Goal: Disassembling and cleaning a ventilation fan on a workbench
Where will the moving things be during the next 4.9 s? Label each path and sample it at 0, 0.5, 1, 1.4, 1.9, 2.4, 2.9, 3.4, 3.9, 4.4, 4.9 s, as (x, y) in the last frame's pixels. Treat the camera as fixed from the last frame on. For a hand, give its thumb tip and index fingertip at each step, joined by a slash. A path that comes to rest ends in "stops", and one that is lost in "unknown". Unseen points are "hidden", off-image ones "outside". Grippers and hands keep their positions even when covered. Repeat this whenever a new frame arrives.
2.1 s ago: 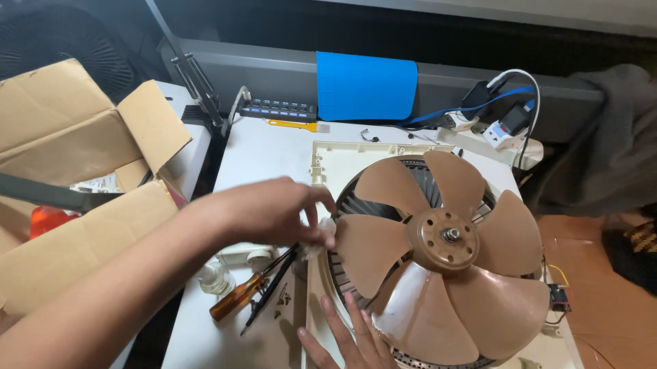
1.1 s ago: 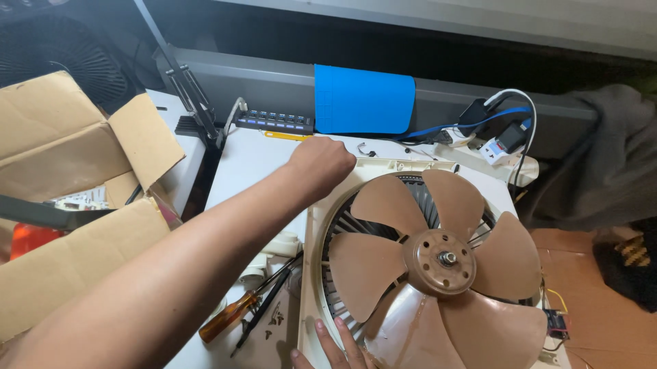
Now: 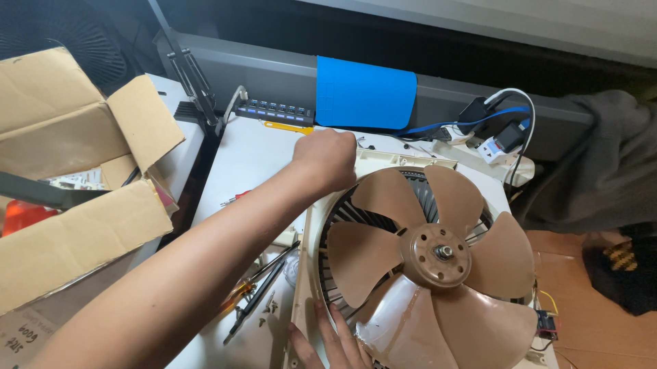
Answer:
crumpled white tissue: hidden hidden hidden hidden hidden hidden (328, 363) (310, 368) outside outside outside
left hand: (346, 169)/(343, 161) (309, 241)/(318, 238) (302, 253)/(307, 247) (295, 252)/(302, 248) (281, 271)/(291, 275) (300, 315)/(292, 316) (321, 353)/(312, 364) (301, 357)/(311, 343) (298, 359)/(318, 349) (304, 361)/(320, 353) (311, 367)/(328, 359)
right hand: (296, 353)/(290, 324) (314, 347)/(310, 327) outside/(315, 316) outside/(312, 337) outside/(316, 334) outside/(322, 326) outside/(329, 338) outside outside outside outside

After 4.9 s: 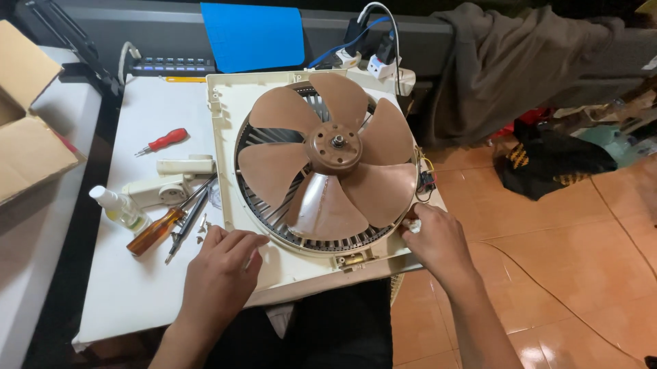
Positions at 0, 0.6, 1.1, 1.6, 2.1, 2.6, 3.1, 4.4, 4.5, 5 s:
crumpled white tissue: (414, 224) (424, 233) (418, 233) (421, 234) (432, 217) (428, 242) (432, 235) (418, 227) stops
left hand: (252, 252)/(264, 240) (245, 243)/(257, 238) (246, 245)/(256, 239) (246, 243)/(257, 238) (248, 247)/(257, 245) (241, 248)/(257, 244) (237, 254)/(260, 245) stops
right hand: (406, 231)/(414, 226) (409, 234)/(421, 228) (407, 234)/(411, 231) (409, 239)/(416, 235) (417, 221)/(425, 217) (419, 247)/(420, 243) (426, 238)/(431, 233) (407, 241)/(415, 214) (408, 242)/(416, 213) (409, 238)/(415, 208)

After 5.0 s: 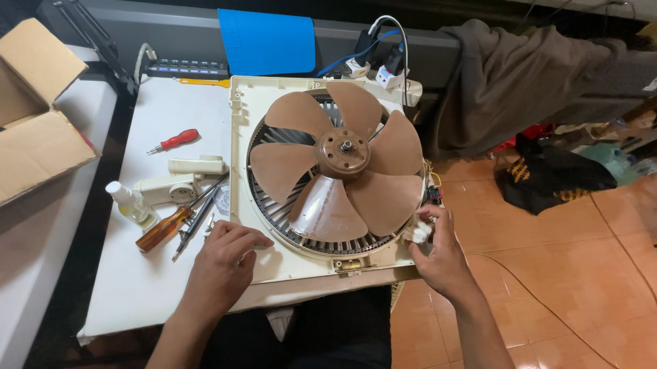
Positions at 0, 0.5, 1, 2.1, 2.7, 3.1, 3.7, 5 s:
crumpled white tissue: (421, 233) (427, 238) (400, 248) (432, 235) (432, 215) (432, 236) (340, 264) outside
left hand: (244, 254)/(268, 246) (244, 255)/(268, 247) (247, 255)/(268, 247) (248, 253)/(266, 247) (247, 253)/(265, 250) (250, 252)/(264, 250) (246, 250)/(258, 243) (6, 265)/outside
right hand: (412, 245)/(419, 215) (415, 243)/(430, 236) (397, 254)/(395, 249) (431, 242)/(427, 231) (429, 222)/(426, 208) (432, 242)/(424, 232) (347, 278)/(354, 263) (255, 293)/(248, 288)

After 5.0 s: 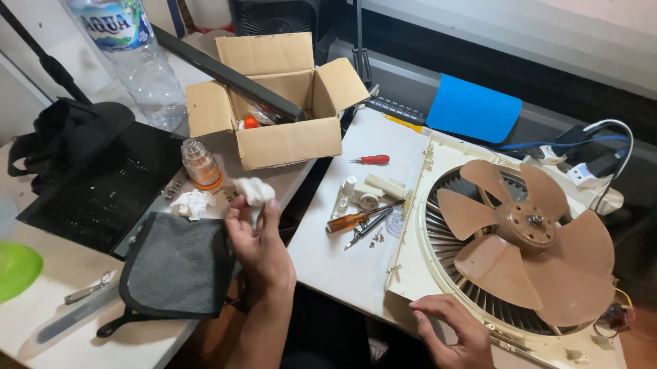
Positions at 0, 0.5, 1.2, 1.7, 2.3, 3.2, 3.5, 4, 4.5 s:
crumpled white tissue: (254, 193) (227, 186) stops
small clear spray bottle: (344, 197) (344, 197) (344, 197) (344, 197) (344, 197) (362, 213) (451, 269) (456, 270) (420, 276)
cream square fan housing: (510, 251) (510, 251) (501, 250) (503, 249) (495, 258) stops
brown six-blade fan impeller: (531, 223) (531, 223) (526, 224) (528, 225) (517, 235) stops
left hand: (273, 204)/(248, 199) (377, 250)/(385, 246) (398, 265)/(400, 253) (395, 260)/(395, 235) (380, 271)/(382, 258) (372, 219)/(368, 188) (445, 282)/(476, 247) (438, 281)/(474, 253) (404, 293)/(440, 255)
right hand: (417, 315)/(412, 307) (527, 329)/(522, 337) (529, 318)/(523, 316) (523, 310)/(517, 313) (519, 325)/(508, 328) (516, 326)/(507, 334) (523, 332)/(512, 339) (525, 336)/(514, 337) (551, 342)/(526, 348)

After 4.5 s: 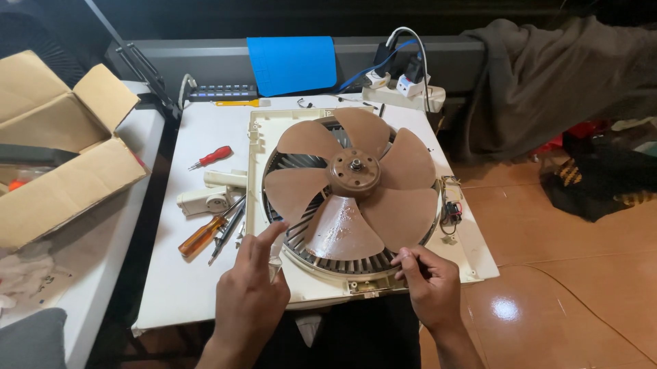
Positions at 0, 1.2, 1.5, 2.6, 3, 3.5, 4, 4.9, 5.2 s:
small clear spray bottle: (275, 256) (244, 200) (260, 201) (256, 137) (264, 171) (269, 192) (267, 236) (250, 232) (239, 224)
left hand: (272, 278)/(283, 227) (236, 217)/(249, 171) (251, 217)/(281, 172) (283, 148)/(273, 120) (284, 180)/(287, 155) (263, 206)/(276, 171) (261, 242)/(281, 203) (248, 246)/(262, 208) (242, 236)/(245, 193)
right hand: (405, 251)/(393, 266) (382, 253)/(377, 260) (381, 254)/(376, 259) (407, 241)/(403, 248) (411, 244)/(456, 213) (412, 243)/(448, 219) (410, 246)/(439, 220) (413, 240)/(435, 217) (427, 238)/(435, 229)

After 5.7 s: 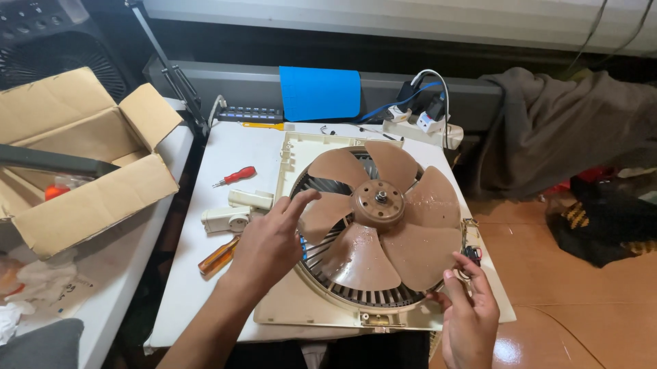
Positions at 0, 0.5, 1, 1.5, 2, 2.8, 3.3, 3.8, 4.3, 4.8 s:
small clear spray bottle: (300, 231) (292, 232) (274, 238) (290, 233) (293, 246) (298, 267) (301, 267) (301, 256) (306, 271) (287, 248)
left hand: (281, 233)/(315, 197) (273, 239)/(299, 205) (259, 253)/(282, 211) (272, 248)/(297, 212) (283, 276)/(311, 245) (289, 284)/(312, 242) (287, 281)/(314, 240) (291, 266)/(311, 229) (297, 282)/(318, 245) (275, 267)/(292, 227)
right hand: (450, 272)/(455, 256) (430, 286)/(446, 265) (449, 281)/(450, 267) (448, 282)/(452, 265) (456, 282)/(468, 266) (449, 284)/(464, 270) (433, 285)/(427, 276) (439, 283)/(446, 263) stops

